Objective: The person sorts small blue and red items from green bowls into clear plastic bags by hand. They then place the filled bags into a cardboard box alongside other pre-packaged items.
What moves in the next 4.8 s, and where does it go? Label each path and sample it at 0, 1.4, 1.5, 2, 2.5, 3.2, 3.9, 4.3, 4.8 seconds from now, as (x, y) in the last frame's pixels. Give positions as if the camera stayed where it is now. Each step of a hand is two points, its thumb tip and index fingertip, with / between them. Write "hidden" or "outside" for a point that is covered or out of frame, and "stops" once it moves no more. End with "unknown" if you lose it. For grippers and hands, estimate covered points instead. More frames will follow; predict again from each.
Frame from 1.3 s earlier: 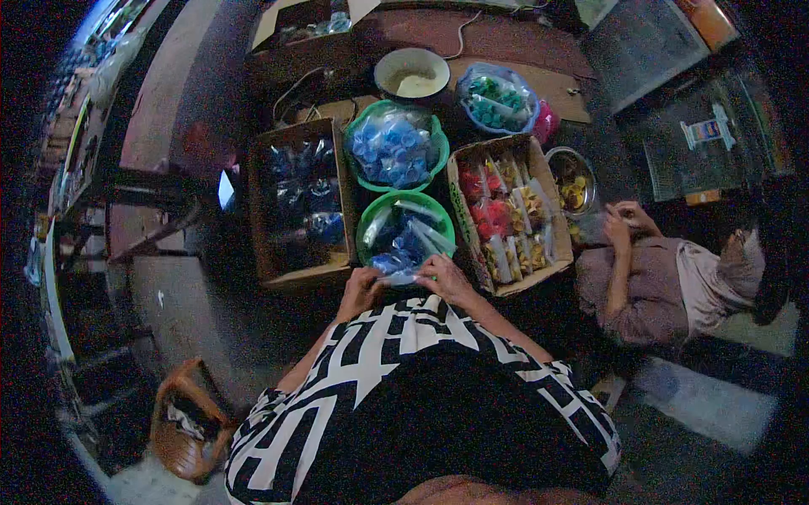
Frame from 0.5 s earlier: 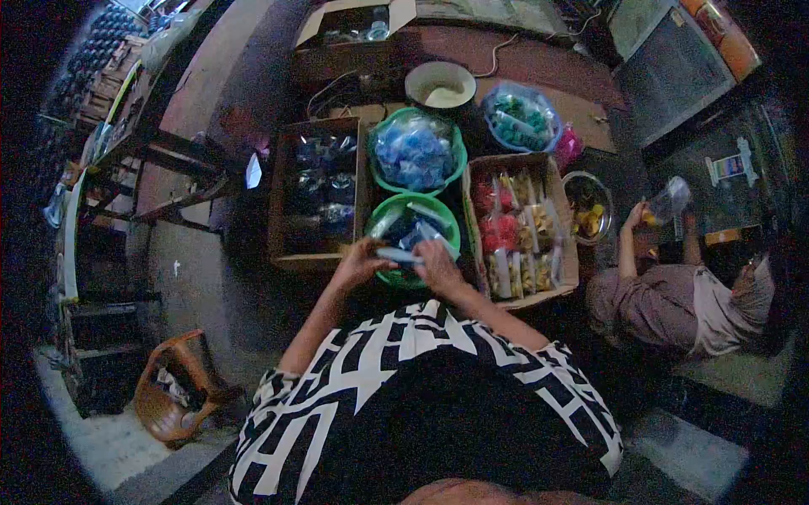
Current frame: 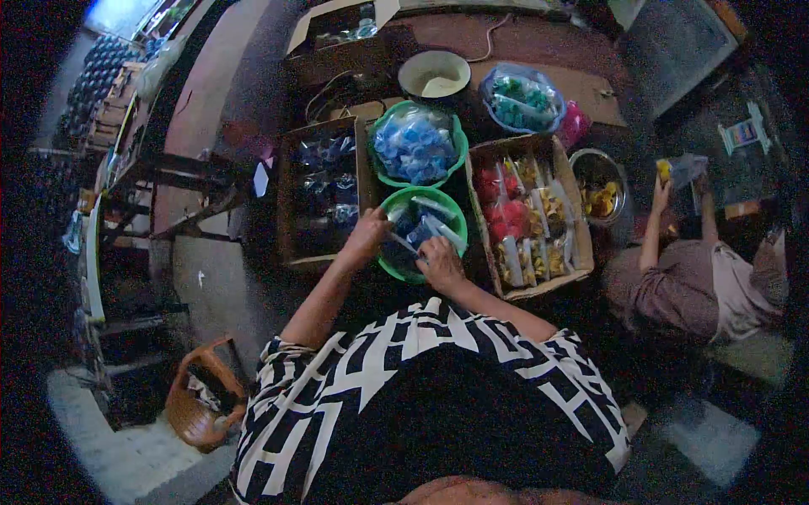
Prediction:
clear bag of dark blue pieces: hidden hidden (307, 221) (310, 220) (351, 233) (414, 262) (414, 256) (414, 246) (414, 222)
left hand: (385, 232)/(392, 226) (350, 214)/(348, 196) (324, 214)/(321, 199) (322, 224)/(324, 217) (347, 236)/(347, 220) (398, 261)/(397, 251) (401, 263)/(401, 254) (401, 242)/(403, 245) (390, 203)/(385, 197)
right hand: (419, 256)/(424, 246) (422, 236)/(436, 236) (423, 229)/(433, 228) (388, 235)/(394, 231) (358, 240)/(355, 214) (438, 263)/(438, 259) (438, 266)/(438, 255) (423, 256)/(426, 245) (422, 200)/(424, 201)

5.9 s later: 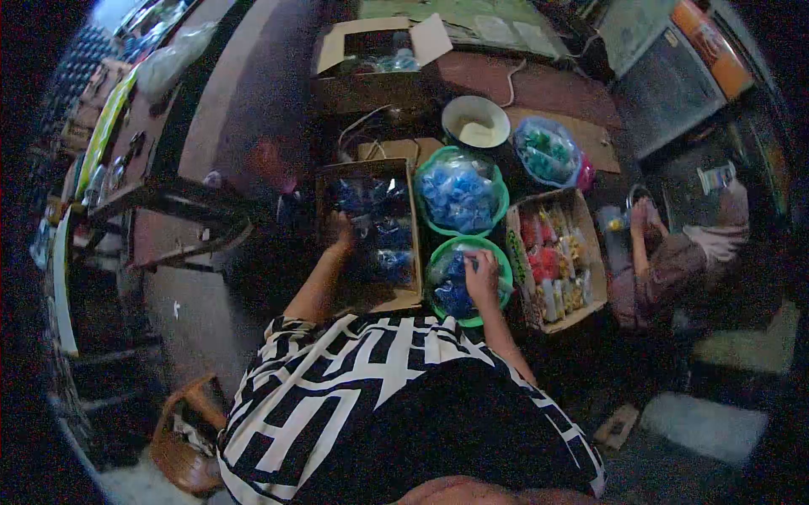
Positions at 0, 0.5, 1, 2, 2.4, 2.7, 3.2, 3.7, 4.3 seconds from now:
clear bag of dark blue pieces: (354, 231) (398, 263) (461, 286) (476, 293) (479, 287) (473, 273) (467, 270) (467, 270) hidden
clear bag of dark blue pieces: (393, 264) (393, 264) (393, 264) (393, 264) (393, 264) (393, 264) (393, 264) (394, 237) (455, 244)
left hand: (354, 219)/(355, 216) (384, 246)/(386, 243) (442, 290)/(446, 282) (464, 288)/(459, 274) (473, 283)/(462, 272) (465, 273)/(456, 271) (394, 235)/(386, 227) (389, 220)/(381, 217) (447, 228)/(443, 225)
right hand: (468, 258)/(471, 252) (435, 261)/(439, 246) (480, 291)/(468, 283) (485, 288)/(486, 281) (491, 270)/(489, 268) (482, 276)/(487, 255) (467, 279)/(475, 255) (476, 286)/(481, 274) (469, 236)/(473, 223)

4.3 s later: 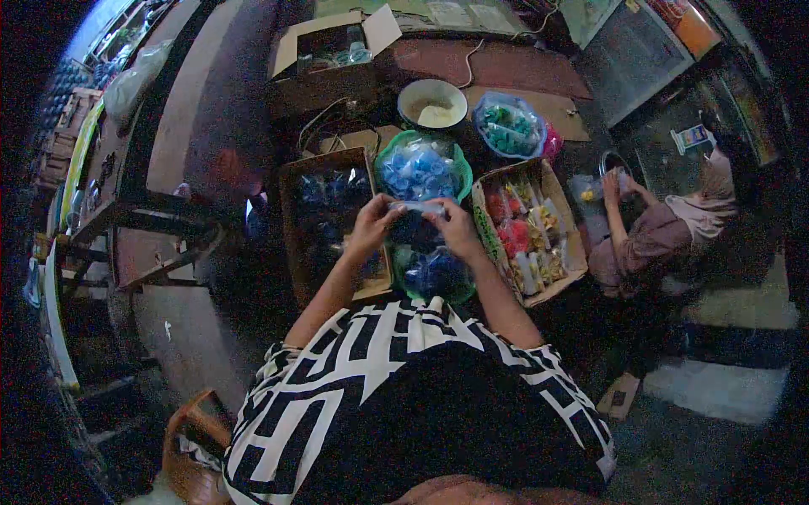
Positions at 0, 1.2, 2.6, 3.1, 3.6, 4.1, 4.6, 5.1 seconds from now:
clear bag of dark blue pieces: (415, 223) (419, 254) (426, 256) hidden hidden hidden hidden hidden
clear bag of dark blue pieces: hidden (323, 259) (333, 262) (337, 274) (416, 181) (444, 171) (449, 178) (449, 178)
clear bag of dark blue pieces: hidden (312, 192) (312, 192) (312, 192) (312, 192) (312, 192) (309, 191) (327, 199)
left hand: (403, 207)/(399, 205) (403, 242)/(397, 223) (330, 254)/(323, 243) (337, 262)/(329, 250) (415, 185)/(404, 171) (342, 181)/(330, 171) (316, 183)/(288, 182) (326, 204)/(313, 193)
right hand: (426, 213)/(430, 200) (421, 229)/(425, 215) (415, 194)/(413, 172) (399, 187)/(403, 161) (419, 176)/(419, 168) (443, 152)/(444, 139) (429, 157)/(438, 137) (398, 190)/(401, 166)

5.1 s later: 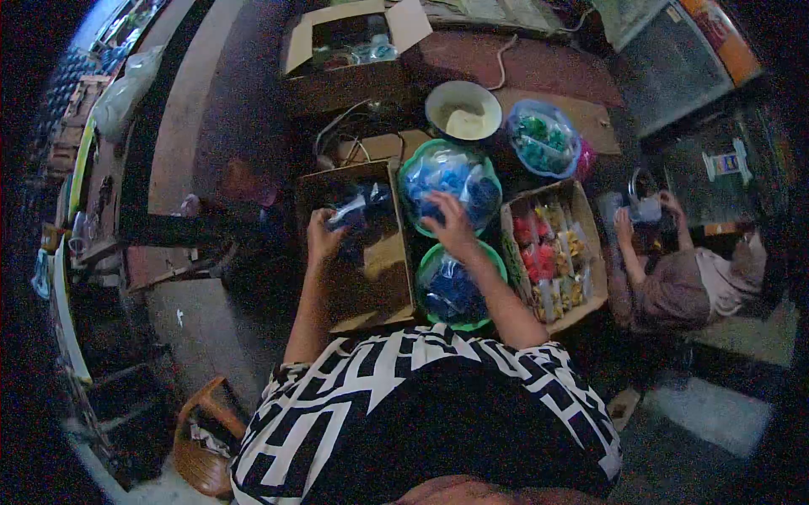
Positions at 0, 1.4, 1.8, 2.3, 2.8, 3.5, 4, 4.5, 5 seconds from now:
clear bag of dark blue pieces: (346, 217) (472, 245) (469, 243) hidden hidden hidden hidden hidden hidden
clear bag of dark blue pieces: hidden (348, 204) (352, 195) (456, 175) (449, 188) stops
clear bag of dark blue pieces: hidden hidden hidden hidden (342, 217) (415, 229) (472, 242) stops
clear bag of dark blue pieces: hidden hidden hidden hidden hidden (334, 244) (334, 244) (335, 233) (421, 278)
left hand: (345, 224)/(331, 212) (369, 188)/(348, 180) (361, 184)/(346, 185) (442, 161)/(433, 162) (341, 194)/(326, 188) (392, 217)/(387, 216) (384, 233)/(383, 225) (341, 226)/(337, 219) (411, 254)/(418, 251)
right hand: (425, 220)/(429, 193) (475, 235)/(489, 218) (477, 233)/(494, 211) (466, 184)/(476, 160) unknown

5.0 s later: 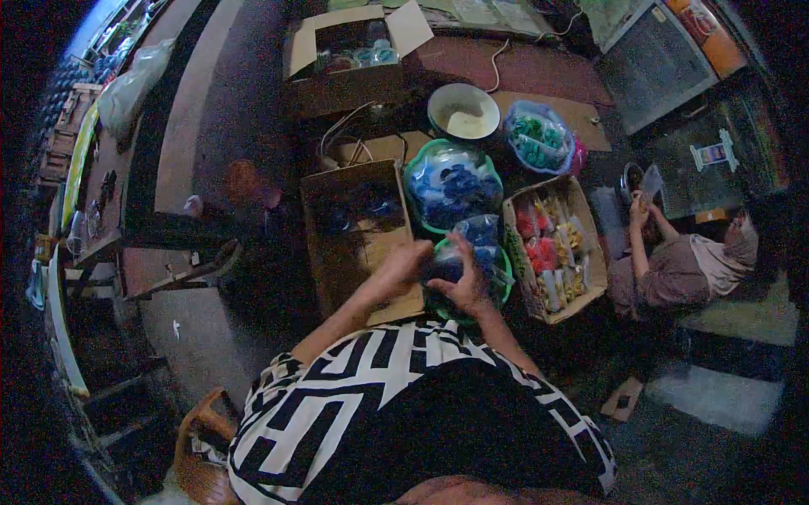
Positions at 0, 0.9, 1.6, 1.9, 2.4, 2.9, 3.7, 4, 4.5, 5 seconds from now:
clear bag of dark blue pieces: (442, 263) (466, 255) (476, 266) (476, 266) hidden hidden hidden hidden hidden hidden
clear bag of dark blue pieces: (334, 212) (335, 216) (383, 258) (392, 274) (457, 301) (562, 288) (559, 289) (537, 293) (393, 279) (336, 205)
left hand: (423, 246)/(429, 244) (337, 198)/(331, 195) (379, 251)/(377, 238) (378, 269)/(376, 256) (440, 272)/(440, 273) (537, 280)/(538, 273) (543, 270)/(538, 265) (527, 290)/(516, 266) (365, 273)/(362, 265) (295, 289)/(293, 283)
right hand: (435, 269)/(451, 234) (474, 249)/(492, 225) (408, 252)/(410, 229) (416, 259)/(416, 254) (472, 271)/(471, 270) (565, 287)/(564, 282) (555, 289)/(562, 277) (544, 283)/(541, 280) (405, 259)/(406, 254) (338, 193)/(343, 194)

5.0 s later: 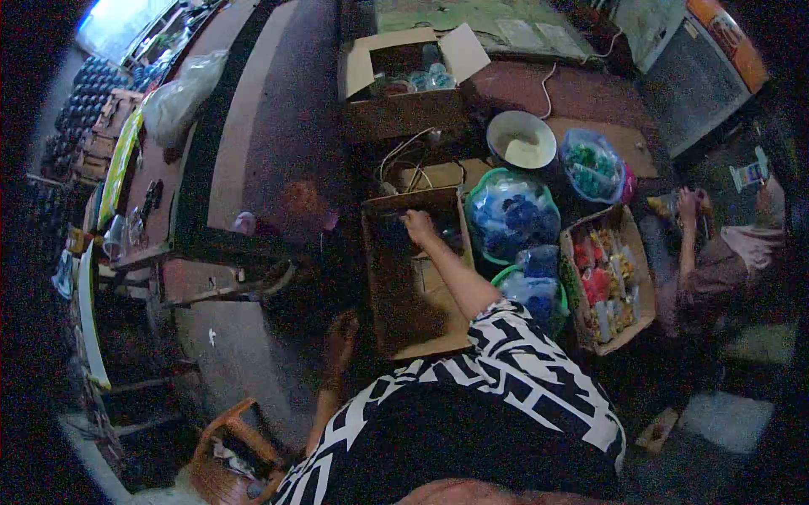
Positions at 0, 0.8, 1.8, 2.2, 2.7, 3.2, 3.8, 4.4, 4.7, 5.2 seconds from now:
clear bag of dark blue pieces: (449, 239) (423, 266) (567, 304) (655, 281) (615, 294) (614, 289) (611, 284) (607, 281) (609, 281) (620, 283)
left hand: (355, 316)/(352, 309) (383, 296)/(381, 287) (548, 299)/(545, 269) (610, 280)/(614, 264) (591, 310)/(587, 307) (594, 306)/(588, 297) (584, 297)/(586, 285) (576, 294)/(581, 279) (588, 279)/(591, 270) (613, 279)/(612, 264)
right hand: (397, 219)/(402, 220) (435, 255)/(437, 247) (563, 303)/(578, 278) (660, 302)/(679, 275) (612, 317)/(614, 310) (600, 318)/(602, 307) (611, 303)/(617, 296) (608, 300)/(611, 298) (612, 294)/(612, 293) (626, 288)/(629, 285)

